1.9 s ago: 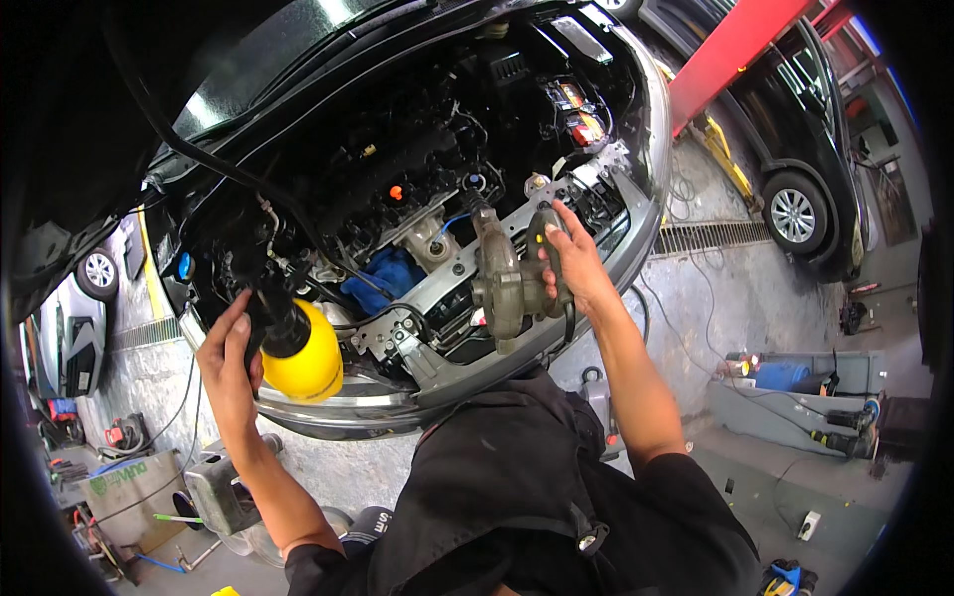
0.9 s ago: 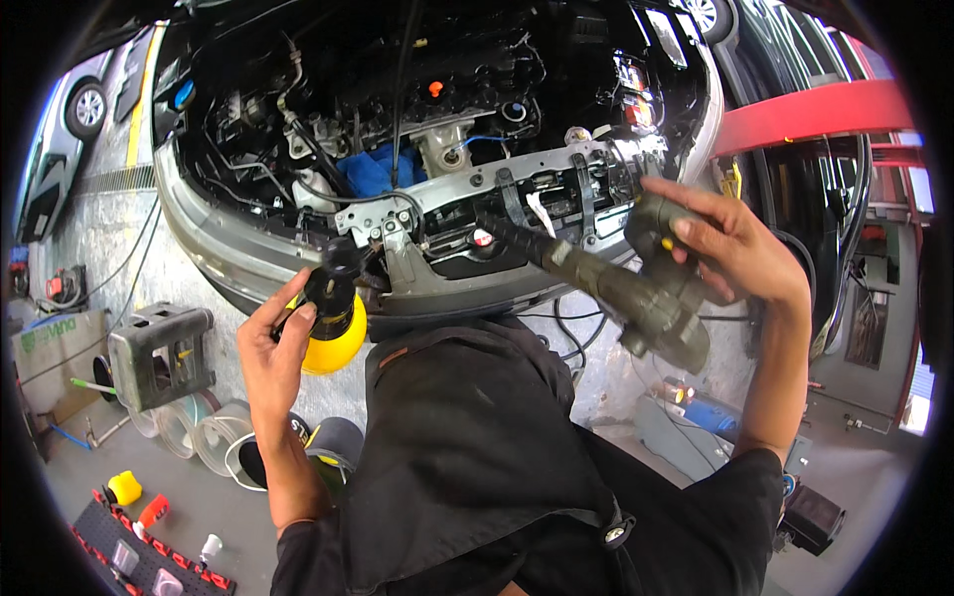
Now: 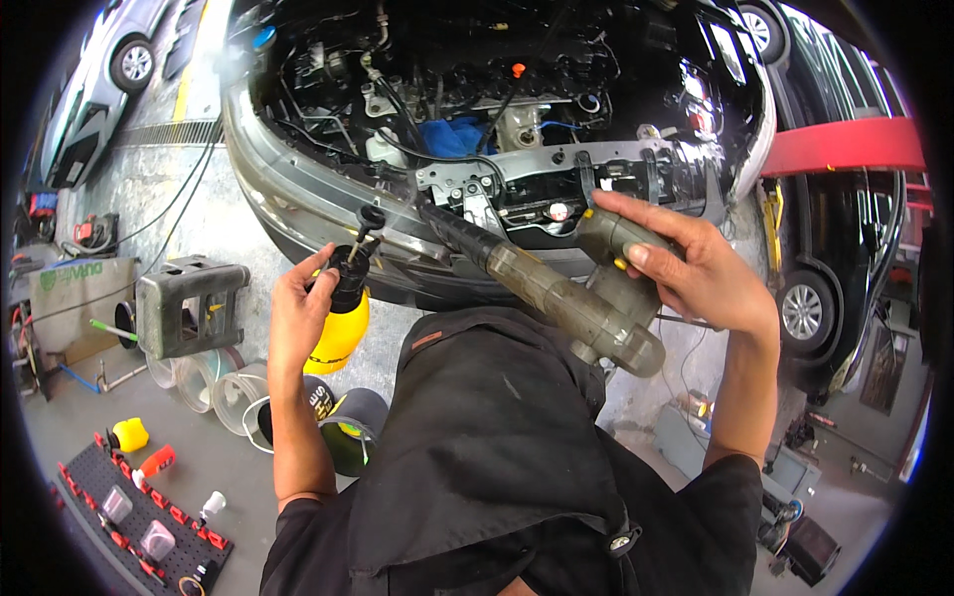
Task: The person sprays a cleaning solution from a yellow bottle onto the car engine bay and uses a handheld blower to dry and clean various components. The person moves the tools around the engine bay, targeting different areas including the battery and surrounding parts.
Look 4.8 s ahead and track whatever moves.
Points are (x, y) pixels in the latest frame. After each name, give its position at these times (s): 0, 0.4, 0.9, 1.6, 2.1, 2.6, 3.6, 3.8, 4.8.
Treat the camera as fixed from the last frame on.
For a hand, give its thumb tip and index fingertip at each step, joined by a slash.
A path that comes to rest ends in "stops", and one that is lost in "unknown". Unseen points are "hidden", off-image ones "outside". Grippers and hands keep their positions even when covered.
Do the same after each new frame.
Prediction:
yellow pump spray bottle: (337, 316) (343, 312) (523, 271) (487, 205) (525, 236) (533, 249) (538, 313) (523, 316) (321, 339)
gray handheld blower: (593, 302) (606, 237) (710, 103) (515, 50) (527, 58) (509, 49) (613, 61) (679, 93) (527, 267)
left hand: (332, 276)/(332, 253) (313, 277)/(308, 245) (433, 269)/(411, 253) (385, 189)/(382, 188) (436, 212)/(410, 210) (455, 233)/(419, 228) (513, 295)/(505, 298) (509, 301)/(494, 297) (313, 342)/(294, 309)
right hand: (629, 253)/(600, 201) (624, 174)/(582, 133) (733, 58)/(693, 30) (489, 9)/outside (484, 20)/(437, 22) (469, 2)/(421, 0) (578, 6)/outside (672, 40)/(626, 19) (536, 166)/(508, 114)

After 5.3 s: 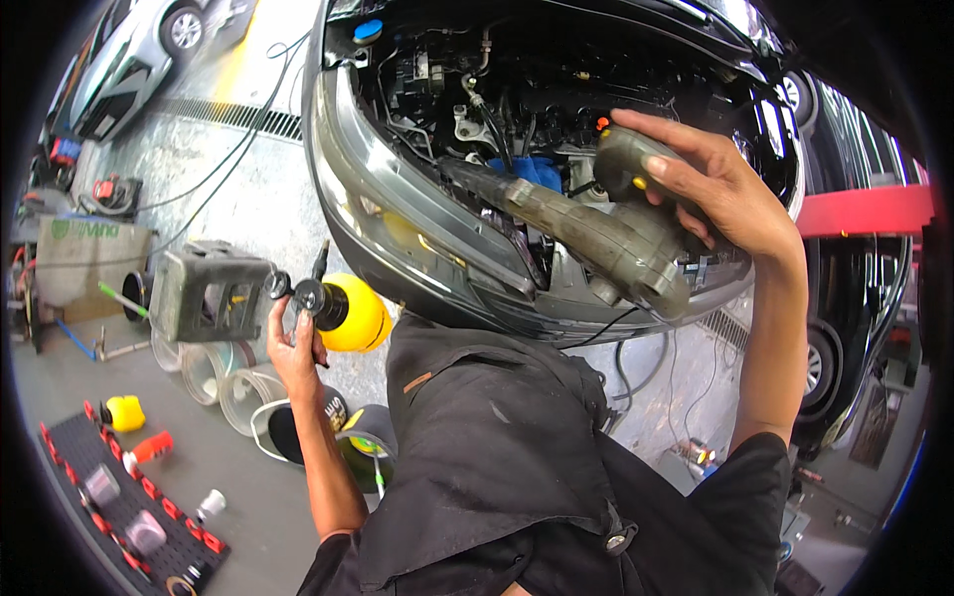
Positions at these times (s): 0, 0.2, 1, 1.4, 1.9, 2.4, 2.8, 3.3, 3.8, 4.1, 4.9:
yellow pump spray bottle: (346, 310) (315, 291) (294, 293) (302, 276) (301, 278) (297, 297) (293, 306) (293, 299) (297, 305) (298, 302) (302, 295)
gray handheld blower: (608, 235) (526, 166) (461, 40) (452, 42) (511, 63) (505, 54) (483, 36) (489, 53) (475, 54) (473, 30) (502, 42)
left hand: (305, 314)/(286, 294) (296, 290)/(276, 275) (275, 309)/(271, 303) (283, 300)/(281, 292) (287, 297)/(284, 289) (287, 305)/(291, 299) (291, 303)/(294, 295) (290, 297)/(294, 287) (295, 301)/(299, 295) stops
right hand: (647, 161)/(618, 118) (565, 89)/(546, 65) (492, 10)/(487, 17) (450, 8)/(456, 9) (531, 25)/(539, 39) (515, 27)/(521, 40) (476, 21)/(479, 35) (436, 30)/(437, 42) (428, 30)/(430, 43) (442, 12)/(446, 33) (492, 20)/(496, 53)

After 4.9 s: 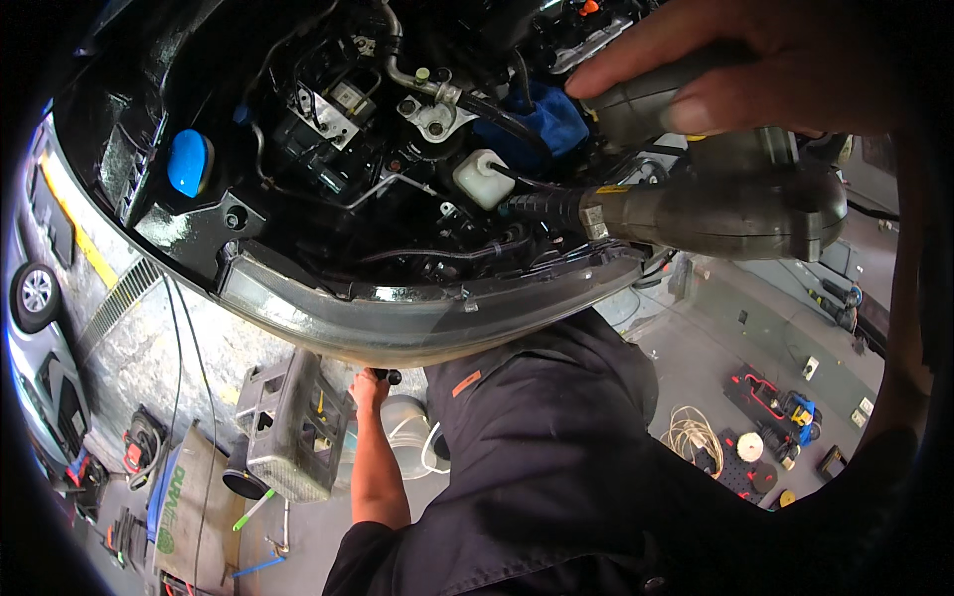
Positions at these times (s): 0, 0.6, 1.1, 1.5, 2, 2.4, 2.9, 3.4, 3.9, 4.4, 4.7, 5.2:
yellow pump spray bottle: (383, 374) (379, 368) (380, 365) (377, 362) (375, 358) (377, 357) (373, 355) (376, 370) (444, 467) (630, 426) (677, 387) (684, 334)
gray handheld blower: (718, 197) (666, 190) (770, 280) (770, 299) (776, 295) (789, 316) (805, 334) (789, 371) (753, 352) (710, 396) (699, 387) (711, 375)
left hand: (384, 381)/(374, 372) (384, 384)/(376, 369) (385, 383)/(375, 370) (382, 383)/(373, 369) (382, 382)/(373, 371) (384, 385)/(374, 371) (384, 382)/(373, 373) (380, 397)/(375, 393) (432, 507)/(428, 488) (613, 462)/(607, 432) (692, 374)/(674, 362) (718, 270)/(710, 283)
right hand: (680, 117)/(593, 109) (611, 148)/(538, 86) (745, 198)/(678, 114) (768, 217)/(707, 135) (771, 229)/(720, 147) (782, 259)/(737, 180) (825, 294)/(797, 221) (829, 351)/(826, 296) (797, 337)/(803, 301) (747, 389)/(752, 351) (738, 389)/(740, 359) (747, 384)/(749, 353)

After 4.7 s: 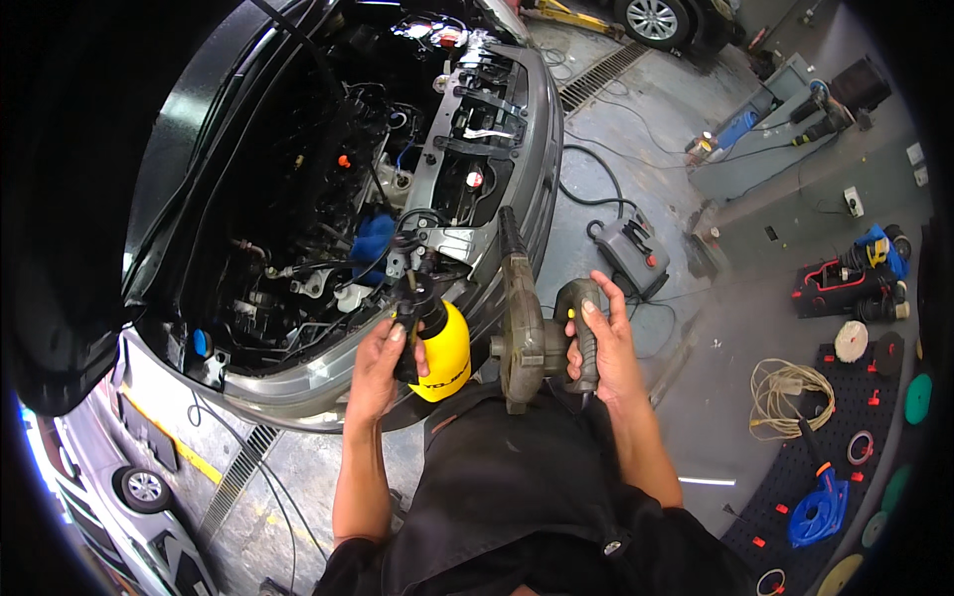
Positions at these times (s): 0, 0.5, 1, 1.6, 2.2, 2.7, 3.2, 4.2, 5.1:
yellow pump spray bottle: (437, 344) (447, 303) (456, 290) (460, 297) (481, 278) (512, 207) (531, 198) (520, 177) (535, 103)
gray handheld blower: (531, 335) (505, 315) (510, 295) (526, 297) (549, 234) (576, 189) (601, 182) (573, 153) (577, 86)
left hand: (396, 323)/(418, 327) (426, 239)/(440, 251) (437, 221)/(450, 233) (431, 238)/(446, 245) (447, 232)/(460, 237) (482, 165)/(491, 175) (508, 156)/(515, 168) (487, 134)/(498, 142) (497, 70)/(508, 79)
right hand: (587, 303)/(593, 274) (552, 289)/(569, 261) (542, 245)/(553, 215) (552, 240)/(555, 211) (577, 194)/(569, 172) (607, 159)/(594, 146) (630, 157)/(614, 147) (597, 121)/(589, 108) (589, 62)/(576, 56)

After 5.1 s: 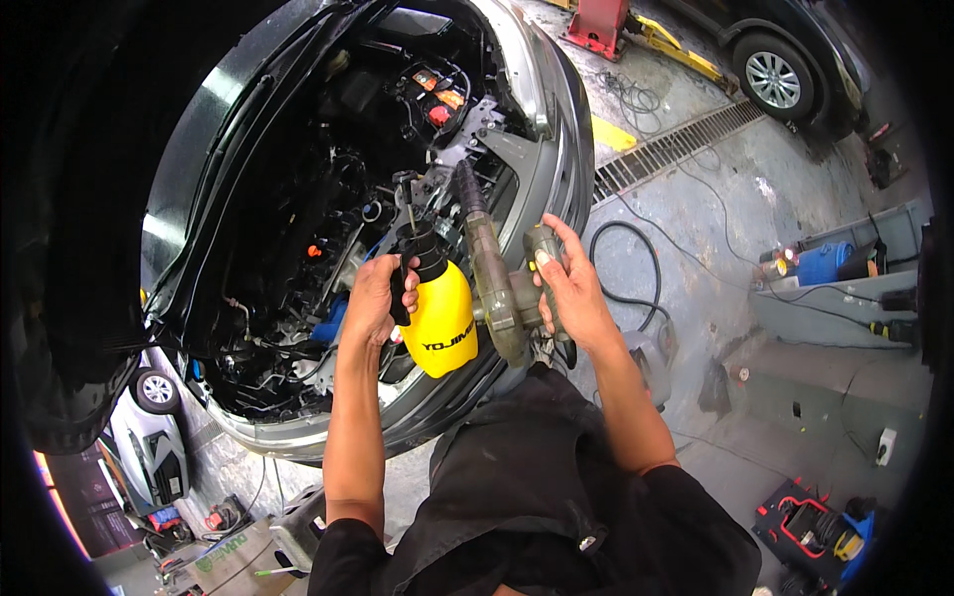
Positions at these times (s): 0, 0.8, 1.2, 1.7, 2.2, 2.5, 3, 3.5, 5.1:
yellow pump spray bottle: (437, 310) (425, 321) (418, 348) (430, 330) (455, 265) (462, 233) (455, 200) (426, 206) (456, 197)
gray handheld blower: (504, 295) (528, 328) (512, 361) (507, 332) (526, 242) (531, 194) (509, 157) (483, 159) (440, 74)
left hand: (396, 257)/(417, 264) (405, 254)/(421, 266) (400, 284)/(413, 295) (418, 262)/(431, 276) (423, 205)/(441, 214) (414, 185)/(433, 191) (409, 154)/(427, 160) (386, 157)/(404, 162) (402, 192)/(419, 190)
right hand: (540, 257)/(545, 222) (562, 292)/(555, 254) (547, 325)/(550, 278) (547, 295)/(564, 255) (563, 200)/(566, 170) (552, 149)/(543, 124) (528, 106)/(525, 89) (496, 112)/(494, 93) (377, 77)/(368, 90)

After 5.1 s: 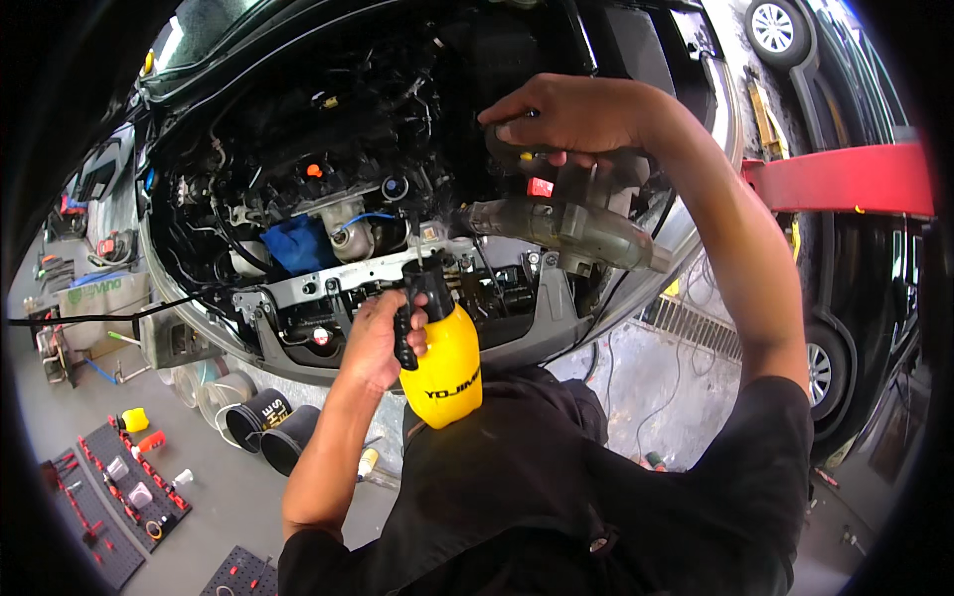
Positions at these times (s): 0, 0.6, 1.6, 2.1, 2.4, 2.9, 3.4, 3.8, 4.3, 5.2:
yellow pump spray bottle: (440, 358) (430, 259) (395, 339) (358, 375) (353, 375) (351, 363) (359, 363) (369, 361) (368, 359) (421, 172)
gray handheld blower: (574, 221) (514, 140) (488, 258) (422, 290) (422, 280) (410, 276) (443, 278) (450, 257) (465, 230) (532, 133)
left hand: (402, 291)/(421, 300) (377, 193)/(402, 202) (356, 283)/(376, 291) (322, 312)/(336, 321) (317, 321)/(332, 328) (315, 319)/(331, 324) (329, 316)/(344, 323) (342, 309)/(356, 317) (343, 315)/(359, 323) (391, 104)/(415, 123)
right hand: (507, 137)/(487, 118) (514, 66)/(512, 38) (488, 189)/(474, 147) (380, 220)/(382, 187) (381, 211)/(382, 176) (389, 211)/(384, 173) (430, 210)/(426, 173) (427, 180)/(410, 141) (449, 141)/(438, 96) (590, 106)/(604, 77)

